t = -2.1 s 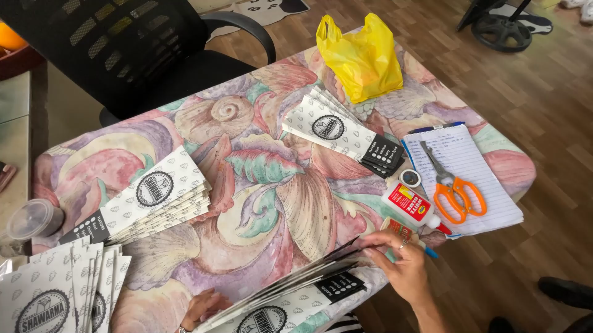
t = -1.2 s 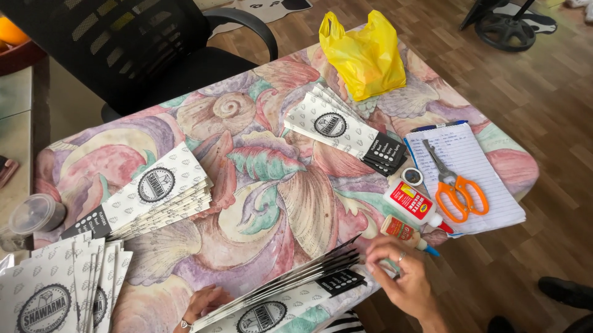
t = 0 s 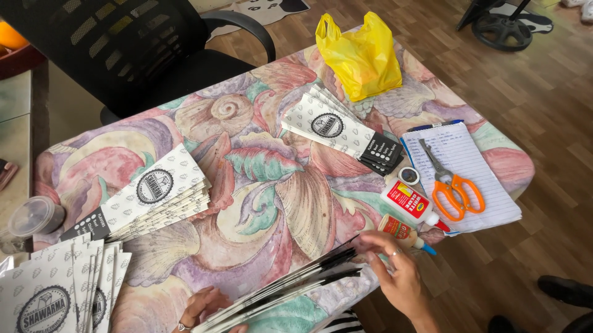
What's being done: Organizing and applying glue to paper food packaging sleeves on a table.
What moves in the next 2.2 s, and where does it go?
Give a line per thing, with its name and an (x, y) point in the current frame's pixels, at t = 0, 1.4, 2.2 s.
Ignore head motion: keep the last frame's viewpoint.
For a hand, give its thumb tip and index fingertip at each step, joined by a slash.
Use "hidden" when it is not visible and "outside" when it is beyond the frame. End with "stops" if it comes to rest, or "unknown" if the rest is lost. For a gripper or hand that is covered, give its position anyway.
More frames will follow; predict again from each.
left hand: (248, 323)/(215, 289) outside/(213, 286) outside/(214, 287)
right hand: (371, 254)/(362, 238) (361, 249)/(348, 233) (351, 256)/(347, 248)

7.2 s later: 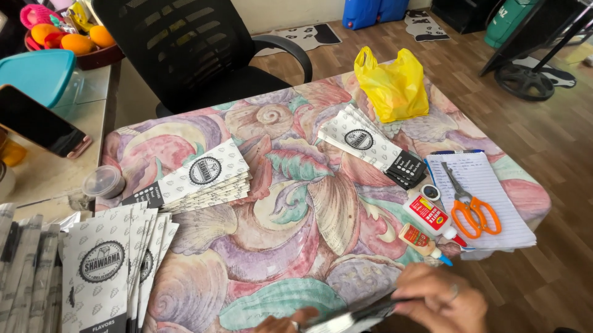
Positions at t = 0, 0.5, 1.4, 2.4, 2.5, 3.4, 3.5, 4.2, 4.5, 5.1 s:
bunch of shawarma paper sleeves: (357, 316) (303, 289) (375, 133) (375, 147) stops
shawarma paper sleeve: (97, 276) (97, 276) (91, 282) (287, 240) (287, 240) (301, 236) (301, 236) (311, 234) (355, 214) (356, 213)
shawarma paper sleeve: hidden hidden hidden (231, 266) (229, 267) (235, 266) (235, 266) (235, 263) (271, 252) (299, 242)
shawarma paper sleeve: hidden hidden hidden (262, 280) (261, 282) (247, 280) stops
left hand: (318, 322)/(319, 310) (267, 302)/(253, 271) (82, 315)/(99, 280) (220, 287)/(217, 247) (230, 275)/(226, 245) (326, 304)/(324, 304) (324, 301)/(324, 304) (271, 309)/(284, 289) (287, 306)/(304, 266) (332, 314)/(324, 307)
right hand: (390, 308)/(396, 295) (366, 279)/(363, 242) (360, 168)/(362, 156) (313, 294)/(312, 281) (323, 292)/(317, 280) (337, 301)/(337, 298) (335, 297)/(338, 296) (341, 295)/(333, 285) (379, 269)/(368, 259) (336, 307)/(337, 299)

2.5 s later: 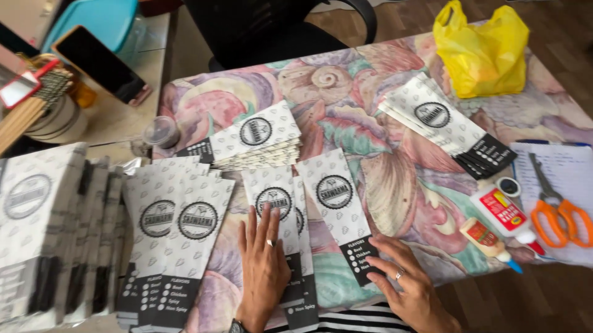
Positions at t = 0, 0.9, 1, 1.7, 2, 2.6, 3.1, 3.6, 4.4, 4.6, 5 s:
shawarma paper sleeve: (341, 215) (354, 212) (354, 212) (364, 212) (418, 197) (419, 197) (419, 197) (419, 196) (425, 200) stops
shawarma paper sleeve: (275, 231) (282, 231) (282, 231) (281, 227) (317, 222) (349, 217) (349, 215) (355, 214) (397, 209) stops
shawarma paper sleeve: (304, 250) (290, 246) (290, 246) (290, 246) (290, 246) (290, 246) (290, 246) (290, 246) (290, 246) (292, 241) (337, 215)
left hand: (277, 239)/(276, 210) (371, 285)/(369, 285) (369, 282)/(368, 284) (313, 278)/(328, 261) (327, 277)/(351, 242) (376, 296)/(367, 287) (368, 281)/(366, 281) (366, 281)/(373, 264) (412, 274)/(419, 252) (328, 274)/(340, 261) (351, 257)/(357, 233)
right hand: (371, 273)/(367, 260) (384, 284)/(385, 282) (382, 280)/(386, 280) (389, 279)/(382, 268) (436, 260)/(425, 248) (382, 290)/(384, 283) (381, 277)/(385, 279) (429, 266)/(427, 248) (462, 267)/(451, 254) (471, 266)/(464, 254) (404, 282)/(398, 272)

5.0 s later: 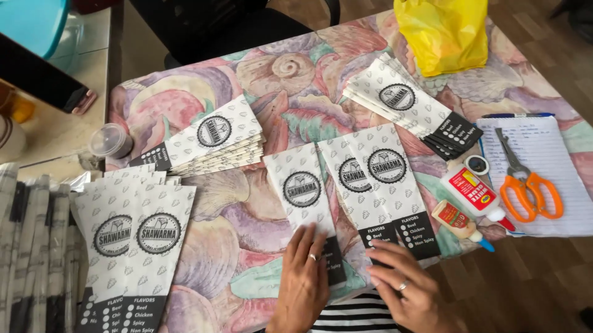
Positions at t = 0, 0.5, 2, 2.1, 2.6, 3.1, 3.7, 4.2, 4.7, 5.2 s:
shawarma paper sleeve: (307, 213) (309, 217) (331, 210) stops
shawarma paper sleeve: (156, 259) (156, 259) (155, 253) (154, 260) (269, 240) (284, 224) (284, 227) (286, 225) (302, 219) (302, 220)
shawarma paper sleeve: (111, 262) (111, 262) (111, 262) (109, 265) (212, 256) (231, 245) (239, 245) (232, 241) (267, 229) (264, 232)
left hand: (321, 256)/(324, 232) (336, 298)/(330, 291) (176, 291)/(186, 259) (148, 322)/(148, 270) (287, 274)/(279, 252) (249, 286)/(251, 264) (302, 298)/(299, 299) (246, 304)/(256, 277) (282, 288)/(290, 262) (283, 311)/(274, 297)
right hand: (374, 278)/(367, 269) (341, 293)/(341, 283) (389, 268)/(385, 256) (386, 268)/(383, 255) (311, 303)/(308, 286) (307, 310)/(306, 283) (311, 295)/(314, 294) (313, 295)/(308, 283) (325, 288)/(320, 282) (308, 300)/(310, 291)

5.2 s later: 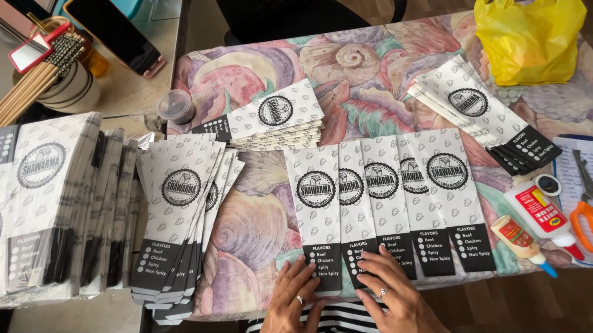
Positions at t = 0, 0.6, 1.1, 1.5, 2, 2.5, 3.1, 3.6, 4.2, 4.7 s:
shawarma paper sleeve: (173, 215) (173, 215) (173, 215) (267, 221) (280, 222) (269, 224) (283, 225) (283, 223) stops
shawarma paper sleeve: hidden hidden hidden (244, 196) (253, 212) (237, 226) (241, 231) (237, 228) stops
left hand: (328, 298)/(320, 282) (322, 291)/(320, 283) (230, 271)/(226, 254) (263, 292)/(269, 261) (255, 273)/(267, 248) (280, 281)/(247, 239) (252, 279)/(250, 254) (286, 309)/(276, 289) (275, 290)/(280, 286) (237, 303)/(235, 291)
right hand: (355, 291)/(358, 283) (333, 290)/(334, 289) (335, 288)/(333, 280) (337, 283)/(330, 281) (334, 290)/(329, 284) (333, 291)/(329, 285) (306, 306)/(302, 293) (287, 304)/(288, 292) (296, 293)/(297, 293) (298, 289)/(291, 287)

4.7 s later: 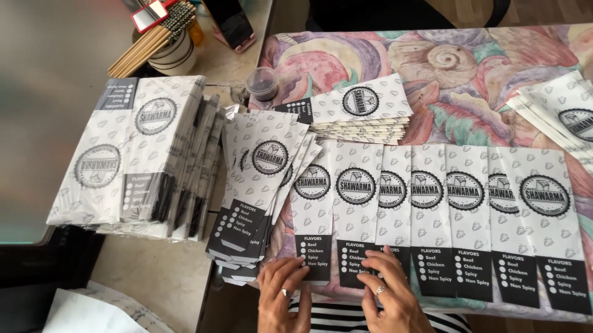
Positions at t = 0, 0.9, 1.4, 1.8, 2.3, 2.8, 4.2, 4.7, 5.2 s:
shawarma paper sleeve: (356, 214) (359, 198) stops
shawarma paper sleeve: (312, 209) (312, 209) (331, 181) stops
small glue bottle with blue tip: outside outside outside outside outside outside outside outside (592, 317)
right hand: (366, 284)/(359, 280) (316, 279)/(319, 271) (348, 262)/(320, 269) outside outside outside outside outside outside

